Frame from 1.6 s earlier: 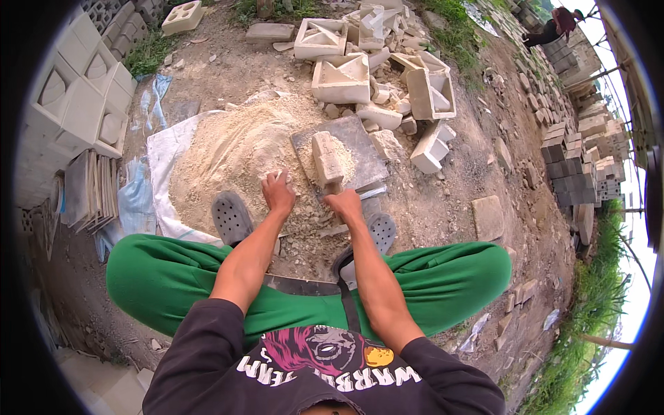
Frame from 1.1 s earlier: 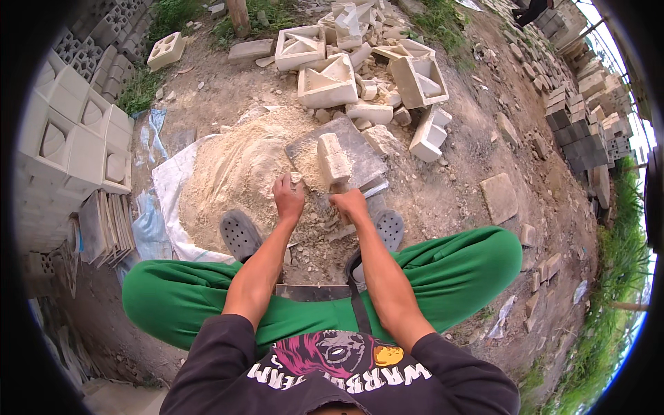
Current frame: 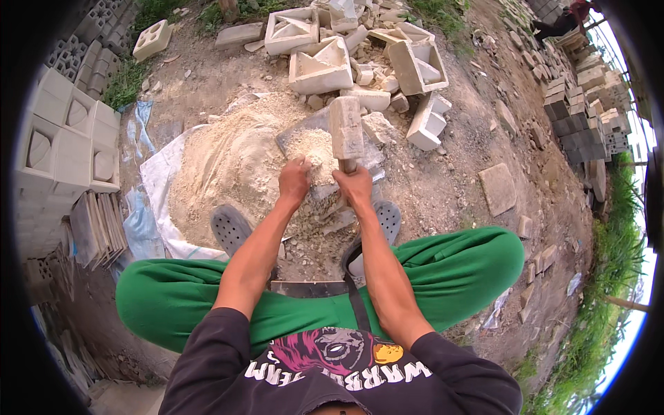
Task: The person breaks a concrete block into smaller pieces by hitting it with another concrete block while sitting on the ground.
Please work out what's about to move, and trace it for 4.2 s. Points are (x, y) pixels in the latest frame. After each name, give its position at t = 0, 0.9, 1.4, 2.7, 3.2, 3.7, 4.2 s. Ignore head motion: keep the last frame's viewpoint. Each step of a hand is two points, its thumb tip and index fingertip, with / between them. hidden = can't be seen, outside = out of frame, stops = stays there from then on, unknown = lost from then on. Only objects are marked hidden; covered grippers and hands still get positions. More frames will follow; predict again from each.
block-headed wooden mallet: (347, 130) (332, 150) (331, 147) (343, 131) (335, 140) (346, 129) (356, 121)
right hand: (336, 172)/(343, 175) (331, 186)/(338, 187) (331, 180)/(339, 181) (335, 174)/(343, 174) (327, 181)/(335, 179) (326, 175)/(335, 176) (333, 169)/(338, 173)

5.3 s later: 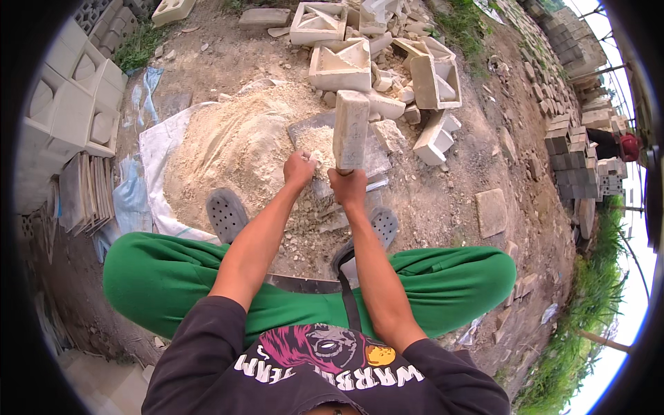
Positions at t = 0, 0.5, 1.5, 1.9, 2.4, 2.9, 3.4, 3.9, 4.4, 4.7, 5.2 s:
block-headed wooden mallet: (351, 131) (351, 127) (368, 113) (358, 129) (346, 150) (338, 147) (342, 149) (339, 145) (348, 150) (347, 149) (355, 129)
right hand: (334, 172)/(341, 174) (333, 170)/(340, 175) (341, 159)/(347, 160) (340, 171)/(347, 175) (332, 187)/(340, 189) (332, 184)/(339, 186) (334, 188)/(342, 193) (334, 181)/(340, 186) (336, 188)/(344, 192) (333, 188)/(341, 191) (331, 165)/(338, 161)

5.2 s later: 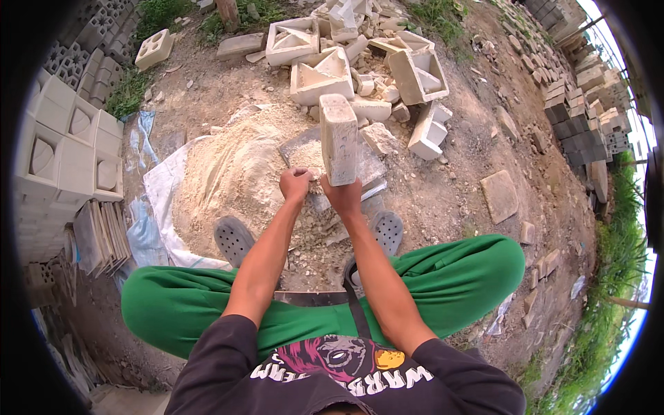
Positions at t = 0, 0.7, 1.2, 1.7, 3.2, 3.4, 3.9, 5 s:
block-headed wooden mallet: (339, 140) (326, 162) (334, 153) (351, 129) (330, 149) (333, 158) (366, 157) (353, 144)
right hand: (322, 180)/(330, 174) (327, 198)/(335, 196) (328, 189)/(337, 188) (327, 175)/(334, 173) (334, 194)/(343, 195) (329, 196)/(338, 194) (355, 198)/(361, 204) (345, 191)/(352, 191)

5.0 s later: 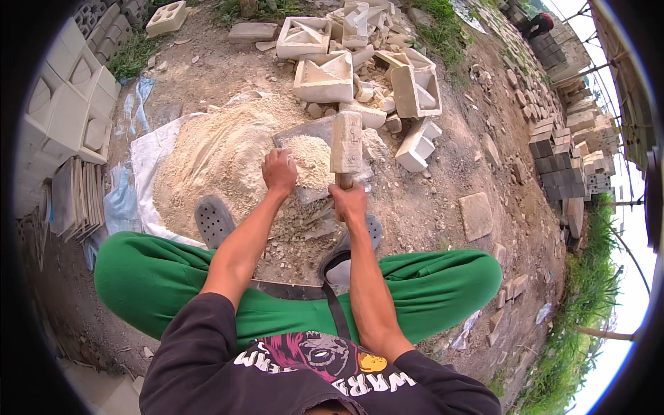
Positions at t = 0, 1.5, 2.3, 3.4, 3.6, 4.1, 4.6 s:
block-headed wooden mallet: (347, 143) (354, 155) (314, 159) (341, 153) (336, 150) (329, 150) (338, 147)
left hand: (293, 162)/(290, 153) (303, 169)/(300, 166) (278, 176)/(274, 164) (313, 170)/(310, 161) (307, 167)/(305, 160) stops
right hand: (332, 188)/(339, 189) (334, 191)/(336, 198) (310, 200)/(321, 203) (325, 193)/(330, 203) (324, 191)/(331, 199) (317, 189)/(325, 196) (319, 185)/(325, 189)

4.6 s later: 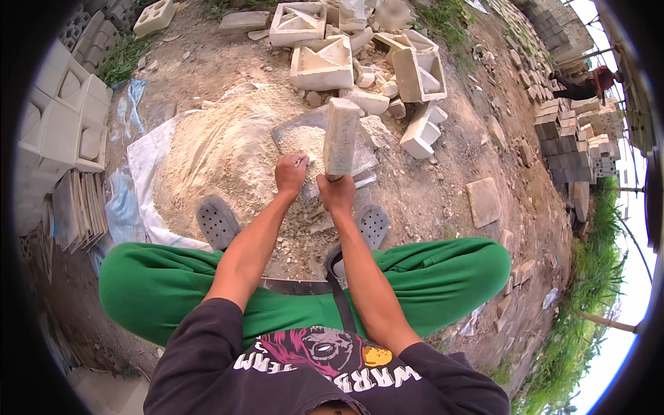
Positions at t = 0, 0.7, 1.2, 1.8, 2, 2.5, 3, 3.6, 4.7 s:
block-headed wooden mallet: (340, 138) (330, 149) (326, 152) (325, 141) (341, 121) (338, 141) (337, 141) (342, 133) (328, 153)
right hand: (322, 178)/(329, 182) (319, 187)/(328, 190) (319, 188)/(326, 192) (318, 184)/(327, 184) (322, 167)/(331, 168) (326, 185)/(333, 192) (323, 183)/(333, 189) (331, 177)/(338, 178) (321, 194)/(328, 193)

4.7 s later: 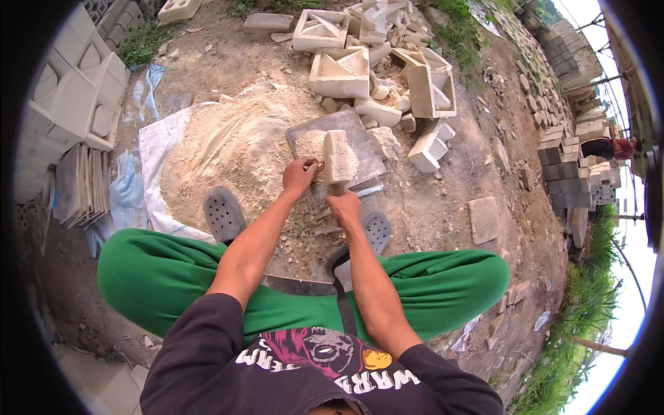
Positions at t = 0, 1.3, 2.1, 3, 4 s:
block-headed wooden mallet: (337, 158) (344, 139) (333, 157) (346, 146) (348, 142)
right hand: (327, 197)/(334, 198) (333, 180)/(341, 181) (328, 196)/(337, 196) (334, 188)/(339, 196) (329, 183)/(336, 185)

